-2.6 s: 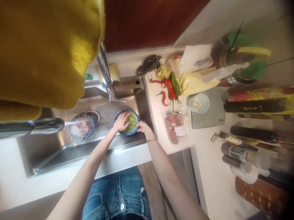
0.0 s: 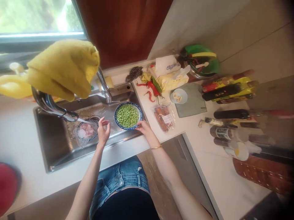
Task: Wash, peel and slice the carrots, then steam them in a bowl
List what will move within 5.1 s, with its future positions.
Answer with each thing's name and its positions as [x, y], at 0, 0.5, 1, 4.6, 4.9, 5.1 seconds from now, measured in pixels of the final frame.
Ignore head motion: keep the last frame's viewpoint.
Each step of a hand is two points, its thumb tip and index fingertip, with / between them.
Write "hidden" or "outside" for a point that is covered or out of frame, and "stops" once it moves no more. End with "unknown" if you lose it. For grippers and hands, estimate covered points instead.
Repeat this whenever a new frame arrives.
blue patterned bowl of green beans: [128, 116] [143, 101] [150, 95] [145, 98] stops
clear plastic carrot bag: [164, 117] [164, 117] [164, 117] [97, 134] [104, 136] [110, 136]
left hand: [109, 124]/[104, 117] [132, 107]/[125, 100] [138, 99]/[130, 92] [101, 132]/[102, 131] [107, 134]/[108, 134] [108, 134]/[111, 134]

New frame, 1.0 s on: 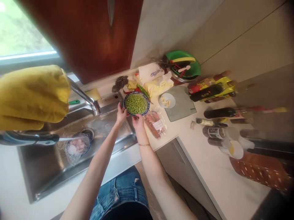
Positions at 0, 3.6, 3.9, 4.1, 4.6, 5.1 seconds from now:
clear plastic carrot bag: [156, 124] [88, 149] [96, 150] [102, 150] [103, 145] [91, 152]
left hand: [126, 109]/[119, 102] [92, 146]/[94, 144] [99, 148]/[100, 147] [99, 148]/[102, 147] [95, 150]/[97, 146] [83, 156]/[85, 151]

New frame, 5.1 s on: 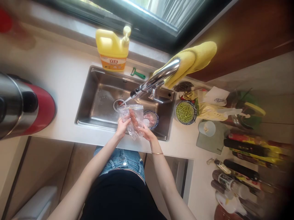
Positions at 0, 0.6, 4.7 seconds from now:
clear plastic carrot bag: [133, 120] [130, 123] [63, 73]
left hand: [133, 119]/[130, 116] [129, 118]/[130, 119] [112, 105]/[115, 107]

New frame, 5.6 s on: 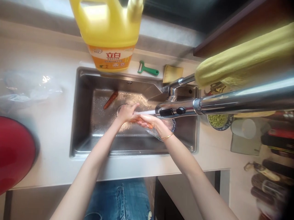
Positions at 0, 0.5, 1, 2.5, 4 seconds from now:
orange carrot: [128, 116] [130, 116] [122, 108] [127, 110] [117, 126]
left hand: [138, 114]/[139, 107] [127, 97]/[123, 93] [115, 89]/[108, 87] [129, 100]/[119, 98] [127, 95]/[118, 94]

